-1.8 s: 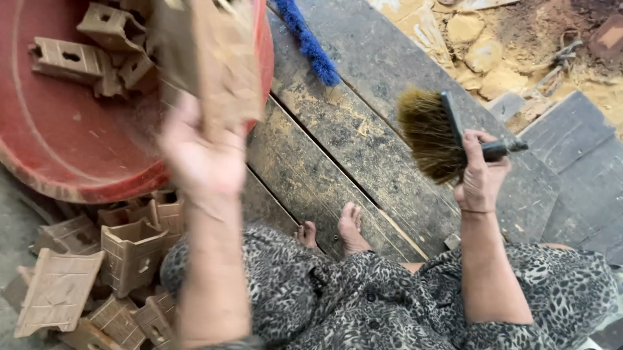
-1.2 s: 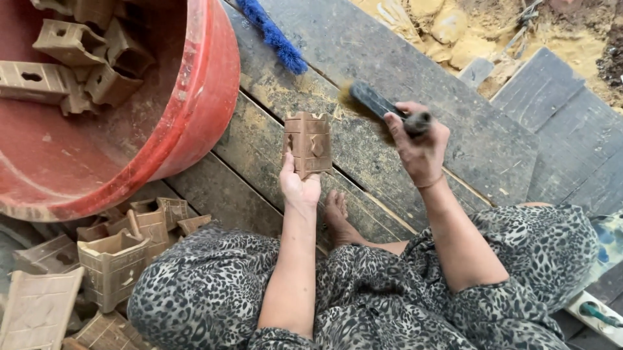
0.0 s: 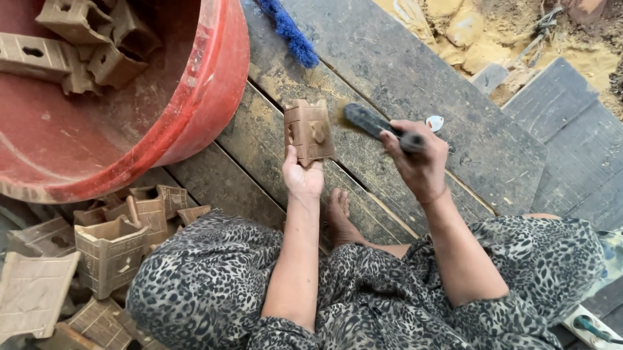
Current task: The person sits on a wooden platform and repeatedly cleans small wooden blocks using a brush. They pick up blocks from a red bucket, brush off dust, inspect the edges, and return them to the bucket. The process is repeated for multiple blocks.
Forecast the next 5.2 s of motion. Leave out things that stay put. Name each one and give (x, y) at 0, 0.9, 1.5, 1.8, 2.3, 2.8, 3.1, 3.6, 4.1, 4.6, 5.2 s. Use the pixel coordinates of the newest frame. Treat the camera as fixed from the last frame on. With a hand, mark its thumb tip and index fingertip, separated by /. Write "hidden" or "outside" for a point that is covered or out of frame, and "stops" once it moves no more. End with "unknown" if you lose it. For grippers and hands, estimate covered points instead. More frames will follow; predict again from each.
carved hollow wooden block: (309, 131) (319, 133) (320, 117) (322, 133) (339, 139) (319, 126) (325, 130) (322, 120) (320, 119) (328, 139) (316, 123)
hand brush with yellow bristles: (375, 126) (387, 118) (363, 138) (395, 133) (363, 130) (398, 114) (398, 117) (370, 118) (393, 144) (376, 122) (388, 131)
left hand: (290, 141)/(293, 130) (313, 143)/(303, 136) (297, 140)/(302, 129) (292, 150)/(310, 142) (314, 137)/(327, 135) (301, 136)/(306, 133) (320, 145)/(317, 144) (294, 141)/(311, 117) (311, 135)/(320, 133) (306, 145)/(320, 136) (278, 137)/(297, 116)
right hand: (380, 136)/(385, 128) (396, 120)/(404, 118) (374, 141)/(380, 139) (403, 131)/(406, 131) (382, 131)/(388, 121) (402, 122)/(408, 118) (407, 118)/(414, 116) (385, 125)/(391, 117) (404, 143)/(412, 141) (377, 130)/(384, 120) (394, 132)/(399, 124)

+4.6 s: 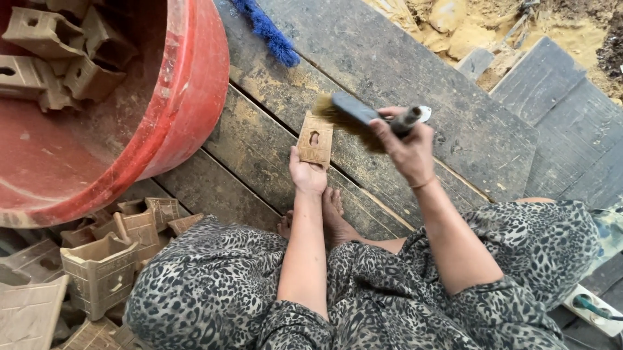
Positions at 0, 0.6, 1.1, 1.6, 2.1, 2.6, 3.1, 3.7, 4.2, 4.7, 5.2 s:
carved hollow wooden block: (315, 138) (300, 124) (298, 111) (341, 138) (321, 128) (314, 135) (317, 136) (306, 140) (307, 147) (302, 145) (300, 139)
hand brush with yellow bristles: (360, 119) (372, 127) (336, 136) (373, 122) (351, 131) (382, 108) (385, 111) (413, 98) (361, 122) (361, 124) (393, 104)
left hand: (294, 146)/(307, 136) (262, 141)/(281, 118) (265, 137)/(286, 116) (342, 149)/(317, 119) (352, 153)/(284, 111) (343, 153)/(281, 111) (340, 157)/(283, 114) (322, 158)/(288, 119) (303, 154)/(303, 130) (286, 144)/(286, 123) (282, 148)/(289, 124)
right hand: (361, 126)/(368, 116) (379, 127)/(384, 119) (360, 131)/(366, 124) (373, 116)/(377, 112) (365, 136)/(372, 117) (386, 121)/(394, 107) (386, 124)/(393, 113) (426, 98)/(430, 94) (373, 125)/(380, 119) (361, 128)/(366, 117) (412, 107)/(414, 101)

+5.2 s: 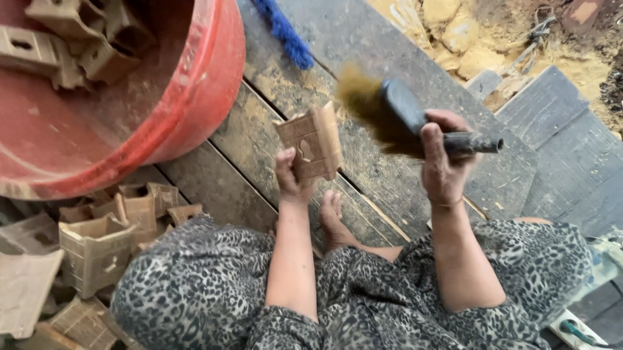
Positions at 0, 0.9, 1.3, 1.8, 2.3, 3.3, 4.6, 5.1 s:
carved hollow wooden block: (310, 143) (316, 147) (317, 146) (293, 142) (341, 143) (278, 128) (304, 129) (325, 133)
hand brush with yellow bristles: (404, 117) (376, 126) (395, 122) (376, 140) (399, 117) (394, 187) stops
left hand: (291, 151)/(299, 128) (301, 139)/(300, 125) (287, 141)/(313, 126) (279, 138)/(286, 128) (360, 157)/(318, 133) (306, 146)/(254, 131) (317, 150)/(279, 119) (344, 152)/(306, 119)
right hand: (422, 122)/(424, 116) (386, 134)/(392, 123) (408, 122)/(416, 118) (389, 136)/(395, 135) (411, 111)/(419, 114) (381, 160)/(400, 147) (346, 115)/(349, 117) (339, 107)/(342, 109)

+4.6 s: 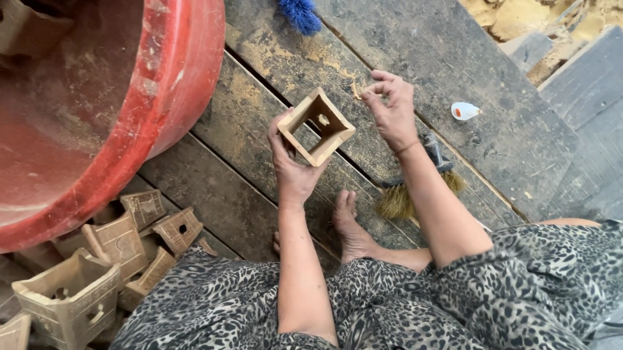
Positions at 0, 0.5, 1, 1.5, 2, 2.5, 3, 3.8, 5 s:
carved hollow wooden block: (315, 126) (347, 138) (355, 142) (356, 145) (292, 132) (314, 129) (328, 134) (309, 128) (348, 139)
left hand: (332, 151)/(282, 115) (370, 160)/(322, 120) (378, 165)/(332, 124) (364, 173)/(331, 120) (320, 148)/(260, 135) (335, 146)/(282, 121) (355, 145)/(302, 121) (327, 140)/(278, 119) (372, 148)/(326, 125)
right hand: (360, 95)/(364, 98) (366, 102)/(368, 104) (375, 98)/(379, 96) (361, 125)/(366, 96) (350, 121)/(353, 112) (356, 103)/(361, 103) (364, 124)/(367, 118) (355, 103)/(357, 93) (384, 130)/(386, 129)

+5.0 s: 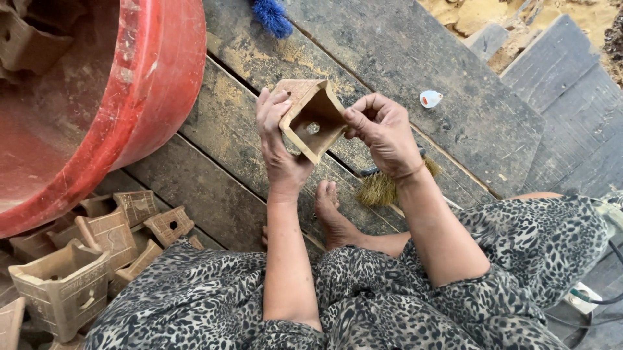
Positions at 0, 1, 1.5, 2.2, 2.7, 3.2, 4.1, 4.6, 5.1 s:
carved hollow wooden block: (312, 119) (312, 115) (317, 115) (317, 115) (319, 116) (320, 118) (313, 114) (286, 127) (267, 116)
small white glue bottle: (430, 98) (443, 78) (382, 131) (378, 134) (377, 135) (376, 136) (430, 99) (429, 119) (429, 119)
left hand: (337, 128)/(289, 104) (332, 132)/(281, 103) (333, 135)/(290, 99) (328, 136)/(292, 98) (332, 135)/(294, 99) (332, 136)/(295, 100) (329, 140)/(282, 105) (264, 134)/(279, 125) (242, 141)/(261, 107)
right hand: (347, 111)/(351, 111) (427, 80)/(436, 74) (378, 136)/(384, 121) (374, 135)/(378, 126) (375, 135)/(378, 129) (374, 137)/(378, 132) (421, 100)/(435, 90) (432, 112)/(455, 99) (384, 153)/(400, 125)

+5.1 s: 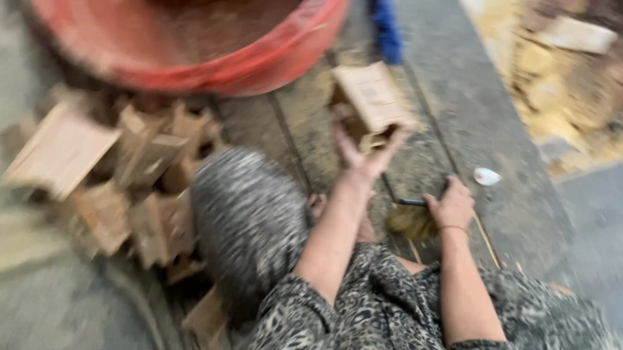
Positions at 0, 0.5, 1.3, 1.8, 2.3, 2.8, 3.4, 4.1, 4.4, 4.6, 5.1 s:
carved hollow wooden block: (370, 103) (115, 151) (158, 327) hidden hidden hidden hidden hidden hidden hidden hidden
hand brush with yellow bristles: (421, 210) (418, 225) (412, 218) (398, 191) (400, 185) (401, 188) (420, 199) (566, 172) (521, 139) (542, 144) (466, 152)
carved hollow wooden block: hidden hidden hidden outside outside outside outside (402, 134) (421, 124) (409, 115) (397, 109)
left hand: (342, 110)/(367, 95) (110, 176)/(103, 141) (178, 275)/(158, 284) (216, 18)/(207, 5) outside outside outside (386, 156)/(366, 129) (393, 142)/(380, 125) (371, 119)/(367, 117) (365, 114)/(352, 103)
right hand: (425, 194)/(449, 178) (421, 196)/(432, 203) (430, 188)/(447, 201) (424, 176)/(436, 182) (425, 189)/(436, 200) (424, 190)/(436, 201) (415, 182)/(422, 188) (508, 151)/(510, 155) (477, 144)/(489, 140) (475, 149)/(483, 149) (434, 160)/(443, 155)

